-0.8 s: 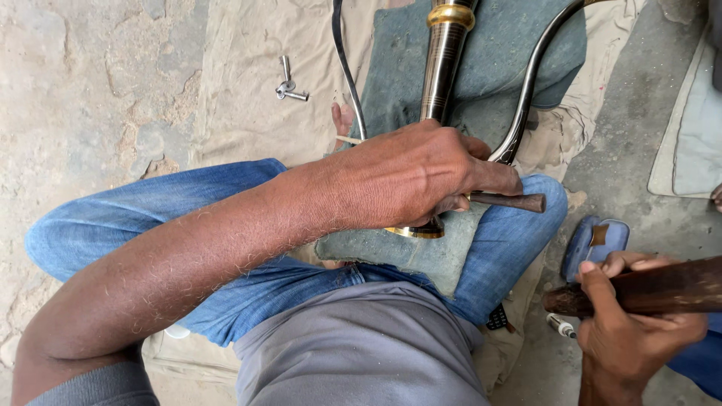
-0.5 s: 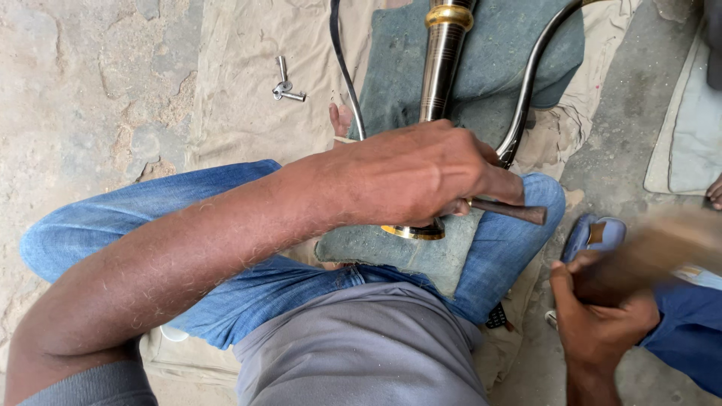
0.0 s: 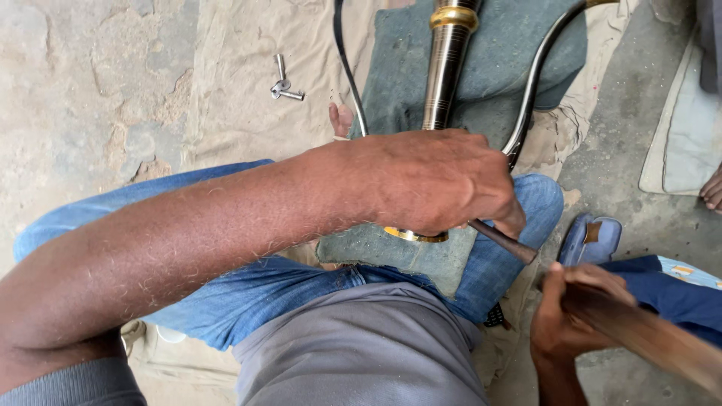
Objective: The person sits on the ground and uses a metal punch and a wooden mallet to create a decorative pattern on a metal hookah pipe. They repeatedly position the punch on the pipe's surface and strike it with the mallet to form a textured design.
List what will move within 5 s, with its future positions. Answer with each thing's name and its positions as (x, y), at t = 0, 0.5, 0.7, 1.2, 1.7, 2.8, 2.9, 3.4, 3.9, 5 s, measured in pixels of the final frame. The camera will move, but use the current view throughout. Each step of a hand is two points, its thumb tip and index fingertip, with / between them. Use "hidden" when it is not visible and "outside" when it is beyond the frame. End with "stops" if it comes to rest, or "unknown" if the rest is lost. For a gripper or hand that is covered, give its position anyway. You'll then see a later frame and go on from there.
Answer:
dark metal punch: (499, 238) (446, 126) (429, 122) (436, 128) (457, 120) (510, 196) (506, 186) (488, 144) (465, 122) (422, 137)
wooden mallet stick: (643, 333) (609, 309) (653, 207) (531, 83) (572, 95) (634, 272) (591, 237) (648, 133) (663, 60) hidden
left hand: (485, 204)/(517, 226) (440, 164)/(453, 103) (438, 160)/(421, 129) (442, 163)/(431, 117) (453, 165)/(458, 110) (482, 179)/(531, 176) (480, 178)/(532, 165) (451, 166)/(495, 126) (443, 166)/(463, 107) (430, 169)/(417, 125)
right hand: (562, 261)/(591, 274) (506, 264)/(531, 253) (554, 216)/(573, 212) (619, 99)/(586, 57) (635, 154)/(641, 115) (556, 272)/(601, 244) (551, 280)/(580, 252) (599, 242)/(614, 218) (609, 170)/(617, 139) (632, 124)/(647, 88)

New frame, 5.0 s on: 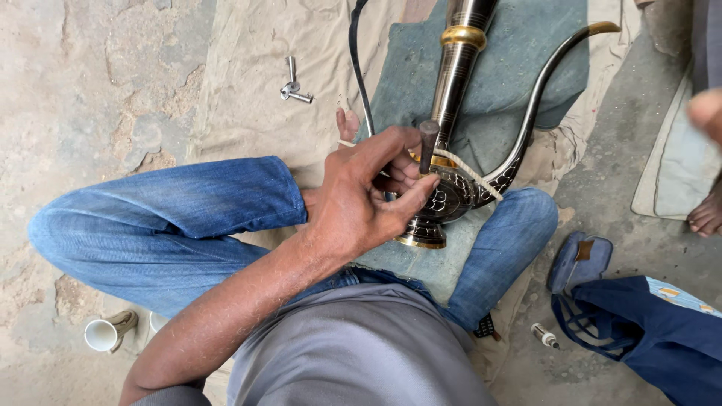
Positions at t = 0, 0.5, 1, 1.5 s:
dark metal punch: (428, 149) (320, 148) (345, 166) (336, 156)
wooden mallet stick: hidden (586, 242) (517, 184) (504, 169)
left hand: (433, 180)/(424, 138) (331, 147)/(327, 133) (367, 156)/(361, 151) (359, 145)/(357, 142)
right hand: (624, 150)/(640, 117) (508, 228)/(531, 228) (446, 212)/(462, 203) (444, 206)/(463, 187)

